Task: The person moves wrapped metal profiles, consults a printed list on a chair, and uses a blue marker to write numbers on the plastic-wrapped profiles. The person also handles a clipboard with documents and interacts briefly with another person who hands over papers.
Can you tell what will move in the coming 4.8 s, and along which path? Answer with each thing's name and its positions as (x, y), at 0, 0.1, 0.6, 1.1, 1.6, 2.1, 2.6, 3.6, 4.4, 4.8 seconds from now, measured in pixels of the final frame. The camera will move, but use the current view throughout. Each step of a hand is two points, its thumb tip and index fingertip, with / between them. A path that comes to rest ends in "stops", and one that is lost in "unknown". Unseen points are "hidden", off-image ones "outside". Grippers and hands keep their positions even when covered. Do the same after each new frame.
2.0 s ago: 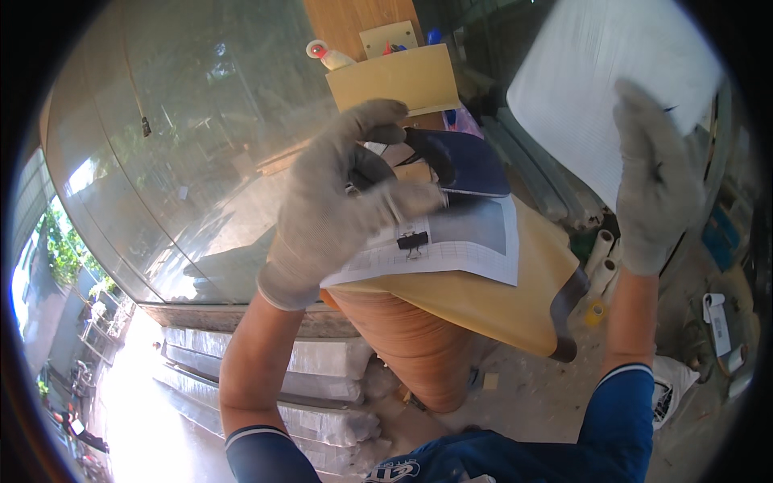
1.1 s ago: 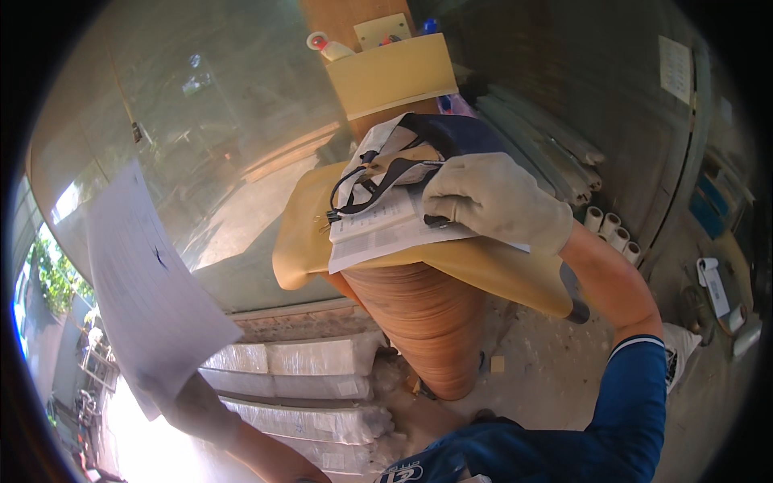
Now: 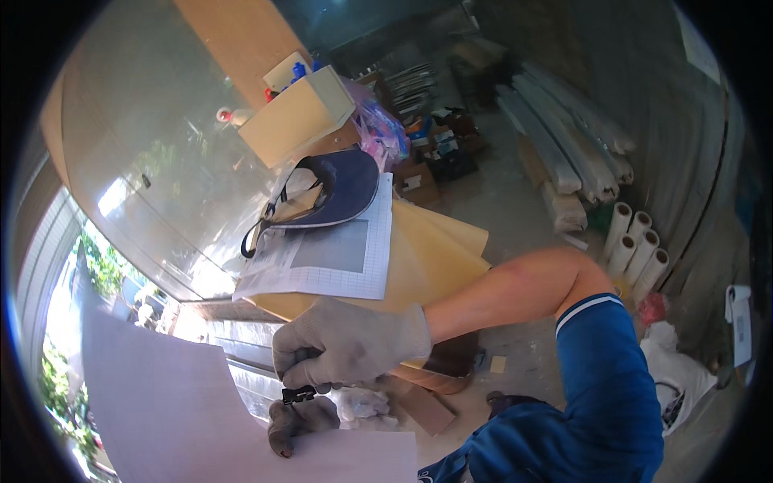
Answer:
printed paper sheet: (193, 417) (204, 436) (303, 464) (278, 415) outside outside (427, 325) (216, 333) (264, 287) (393, 473)
black binder clip: (298, 394) (306, 412) (377, 359) (370, 66) (299, 63) hidden hidden hidden hidden hidden
left hand: (301, 454)/(306, 447) (313, 459)/(317, 449) (376, 409)/(376, 387) (341, 426)/(306, 441) outside outside (419, 436)/(378, 418) (214, 451)/(178, 420) (205, 341)/(198, 325) (308, 439)/(334, 420)
right hand: (296, 381)/(300, 378) (304, 404)/(303, 395) (397, 382)/(381, 371) (377, 70)/(358, 65) (310, 50)/(309, 54) (305, 58)/(298, 61) (422, 186)/(365, 199) (337, 283)/(290, 259) (293, 334)/(291, 291) outside

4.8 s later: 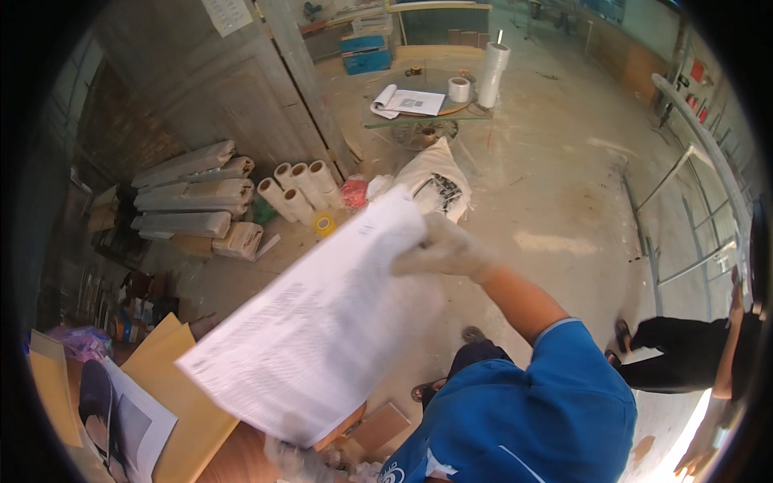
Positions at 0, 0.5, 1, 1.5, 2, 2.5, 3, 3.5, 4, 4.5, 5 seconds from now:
printed paper sheet: (314, 324) (539, 271) (510, 192) (492, 182) (485, 169) (462, 173) (465, 167) (466, 167) (466, 165) (468, 161) (472, 156)
left hand: (286, 438)/(277, 412) (480, 289)/(475, 285) (400, 208)/(398, 207) (410, 140)/(404, 137) (437, 118)/(426, 108) (437, 124)/(430, 118) (437, 124)/(431, 118) (436, 128)/(431, 117) (437, 126)/(431, 118) (420, 109)/(419, 111) (427, 113)/(431, 109)
right hand: (394, 275)/(384, 258) (582, 248)/(576, 242) (552, 196)/(548, 198) (526, 184)/(525, 186) (515, 166)/(516, 171) (490, 171)/(490, 176) (491, 166)/(491, 171) (491, 167)/(490, 172) (490, 165)/(490, 171) (494, 162)/(493, 168) (497, 156)/(497, 163)

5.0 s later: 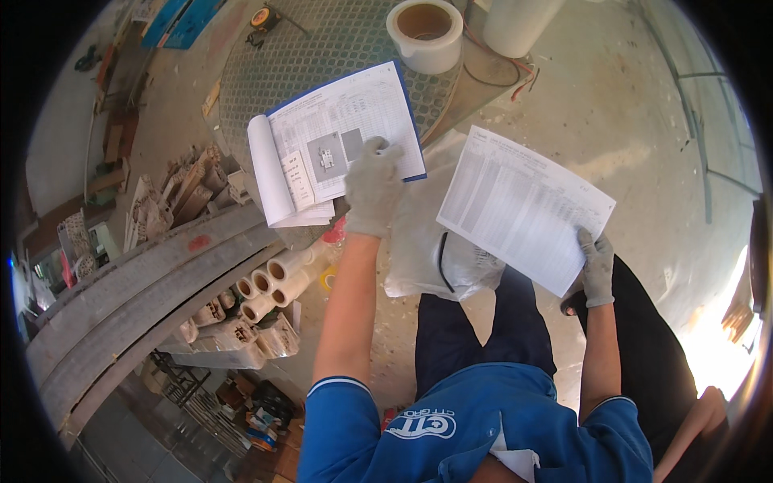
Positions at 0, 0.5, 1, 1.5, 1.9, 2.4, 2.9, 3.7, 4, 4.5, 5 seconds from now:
printed paper sheet: (524, 208) (524, 211) (526, 201) (508, 176) (423, 146) (377, 138) (362, 137) hidden hidden hidden hidden
blue clipboard with documents: (338, 140) (339, 140) (340, 139) (335, 138) (324, 141) (322, 150) (323, 150) (332, 146) (333, 143) (331, 136) (336, 131)
left hand: (390, 166)/(390, 144) (409, 175)/(405, 152) (349, 146)/(346, 142) (324, 161)/(328, 159) (260, 169)/(264, 165) (255, 179)/(258, 173) (279, 183)/(280, 174) (256, 216)/(272, 206) (330, 204)/(324, 196) (285, 191)/(288, 196) (277, 181)/(278, 189)
right hand: (583, 229)/(577, 223) (582, 231)/(576, 226) (592, 227)/(583, 219) (589, 205)/(578, 195) (489, 130)/(484, 126) (428, 107)/(427, 103) (392, 110)/(394, 106) (420, 112)/(415, 106) (420, 111)/(413, 104) (426, 108)/(421, 108) (424, 106)/(416, 105)

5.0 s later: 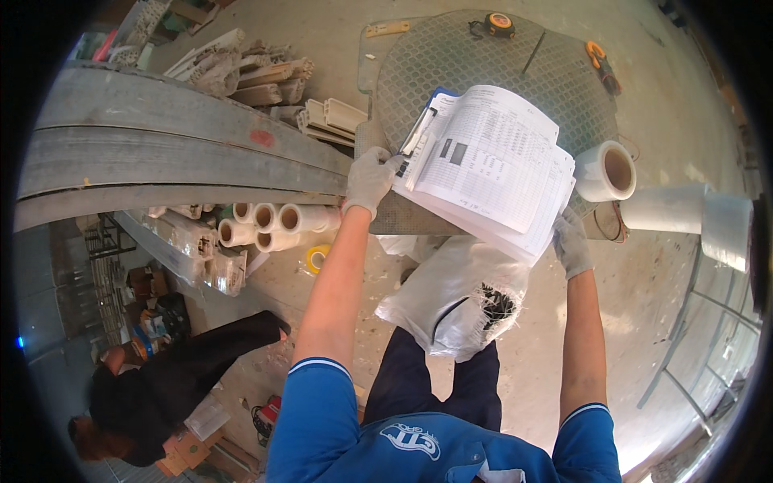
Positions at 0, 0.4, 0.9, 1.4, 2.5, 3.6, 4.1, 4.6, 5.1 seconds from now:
left hand: (397, 155)/(387, 161) (400, 157)/(396, 166) (399, 159)/(395, 166) (401, 159)/(397, 169) (404, 162)/(394, 168) (400, 163)/(402, 170) (400, 166)/(402, 170) (407, 167)/(406, 172) (413, 199)/(396, 189)

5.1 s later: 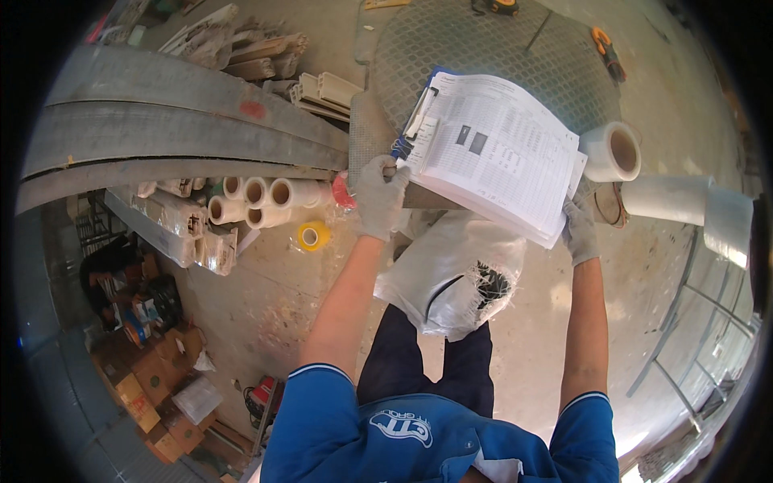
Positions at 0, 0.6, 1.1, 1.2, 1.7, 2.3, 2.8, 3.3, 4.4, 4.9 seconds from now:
black binder clip: (401, 149) (402, 146) (406, 150) (407, 151) (401, 150) (405, 171) stops
left hand: (411, 172)/(393, 162) (483, 205)/(486, 160) (411, 115)/(394, 104) (413, 114)/(398, 101) (418, 108)/(410, 110) (416, 113)/(417, 129) (429, 127)/(419, 127) (423, 128)/(410, 128) (417, 124)/(410, 128) (417, 126)/(410, 128)

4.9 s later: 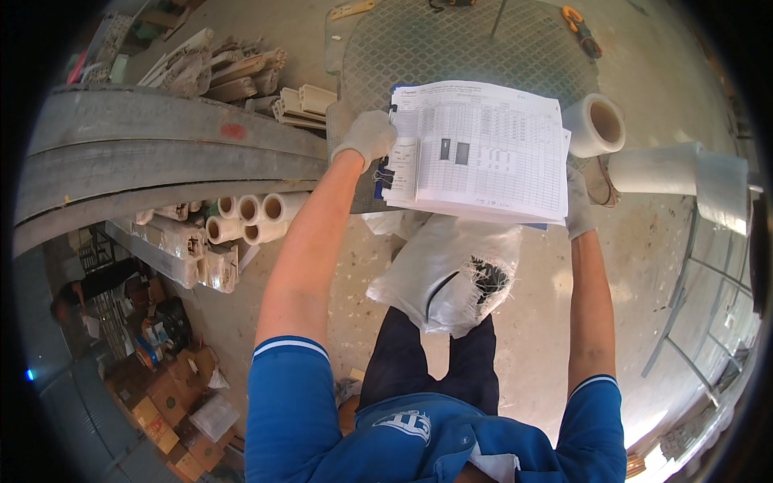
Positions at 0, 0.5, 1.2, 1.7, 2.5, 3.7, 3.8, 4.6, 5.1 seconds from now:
black binder clip: (384, 178) (389, 178) (388, 179) (394, 179) (398, 178) (405, 178) (405, 178) (406, 181) (408, 185)
left hand: (391, 128)/(385, 131) (392, 128)/(387, 131) (397, 130)/(389, 132) (399, 130)/(391, 132) (404, 133)/(393, 136) (403, 133)/(397, 134) (403, 132)/(398, 133) (404, 132)/(403, 134) (409, 135)/(407, 136)
right hand: (546, 169)/(539, 162) (557, 167)/(544, 159) (523, 217)/(521, 209) (468, 200)/(468, 188) (435, 195)/(430, 186) (411, 202)/(411, 195) (409, 201)/(408, 194) (403, 225)/(402, 218) (434, 186)/(450, 153)

